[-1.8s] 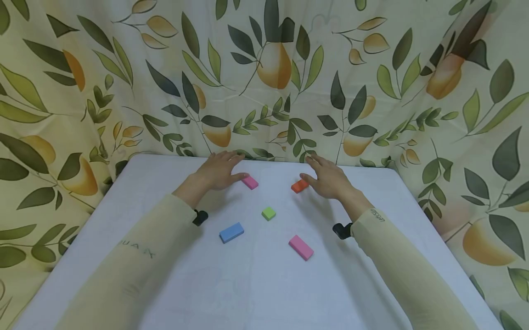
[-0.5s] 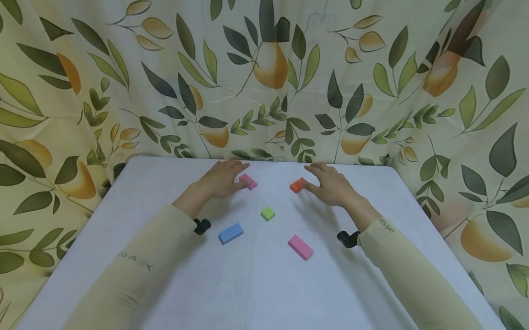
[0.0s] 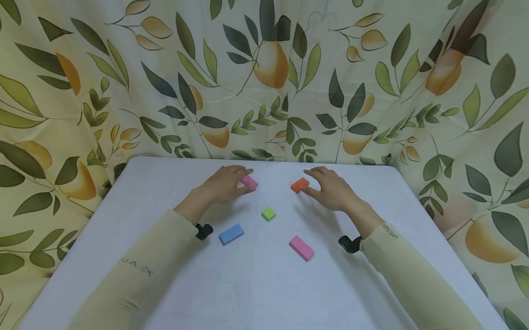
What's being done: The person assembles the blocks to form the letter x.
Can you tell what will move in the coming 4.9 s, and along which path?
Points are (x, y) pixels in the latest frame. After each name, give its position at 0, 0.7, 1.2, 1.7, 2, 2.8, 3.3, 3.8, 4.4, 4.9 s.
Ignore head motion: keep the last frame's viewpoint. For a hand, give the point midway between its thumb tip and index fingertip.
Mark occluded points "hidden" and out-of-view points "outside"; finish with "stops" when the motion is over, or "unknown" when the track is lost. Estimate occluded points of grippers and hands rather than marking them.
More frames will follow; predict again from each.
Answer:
left hand: (263, 180) (266, 184) (269, 185) (271, 187) (271, 188) (274, 193) (275, 199) (275, 203) (276, 207) (276, 209)
right hand: (313, 181) (310, 189) (310, 191) (309, 194) (307, 198) (306, 205) (305, 211) (305, 220) (307, 230) (307, 240)

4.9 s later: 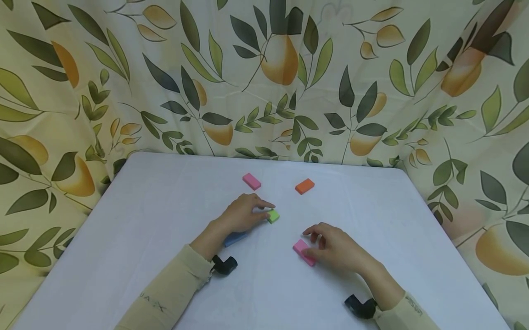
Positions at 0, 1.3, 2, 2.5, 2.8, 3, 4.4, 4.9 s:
long pink rectangular block: (306, 252) (306, 252) (305, 251) (304, 249) (302, 249) (302, 247) (298, 244) (297, 242)

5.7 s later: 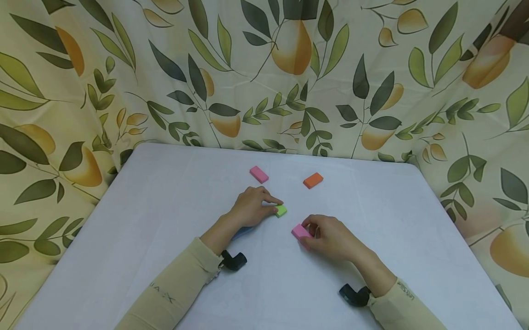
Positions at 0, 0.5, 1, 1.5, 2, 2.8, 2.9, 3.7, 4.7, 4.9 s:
long pink rectangular block: (303, 237) (302, 235) (301, 234) (300, 233) (299, 231) (297, 228) (297, 227) (296, 226) stops
right hand: (311, 235) (310, 234) (309, 232) (307, 230) (305, 228) (305, 227) unknown

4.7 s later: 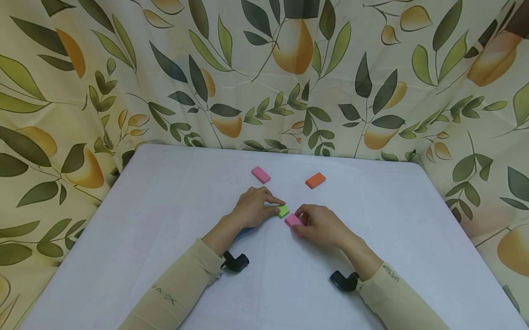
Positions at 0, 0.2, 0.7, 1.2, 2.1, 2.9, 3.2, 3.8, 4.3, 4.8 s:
right hand: (303, 223) (303, 223) (302, 222) (301, 221) (299, 220) (298, 219) (297, 216) stops

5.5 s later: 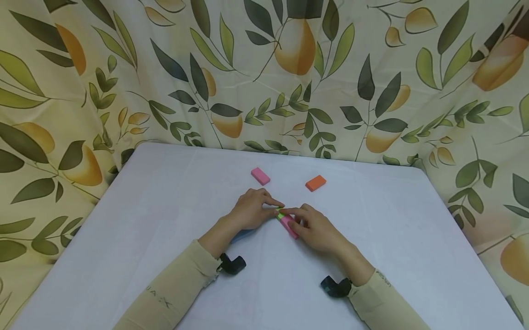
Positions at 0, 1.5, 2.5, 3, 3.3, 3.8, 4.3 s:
left hand: (290, 209) (278, 211) (263, 218) (258, 223) (256, 227) (254, 231) (254, 232)

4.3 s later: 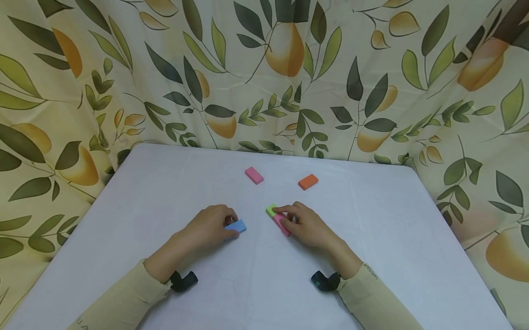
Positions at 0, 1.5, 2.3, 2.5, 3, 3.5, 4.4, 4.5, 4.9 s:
blue rectangular block: (234, 229) (239, 228) (241, 227) (242, 226) (244, 226) (247, 224) (248, 224) stops
left hand: (247, 229) (253, 227) (254, 226) (255, 226) (257, 225) (259, 224) stops

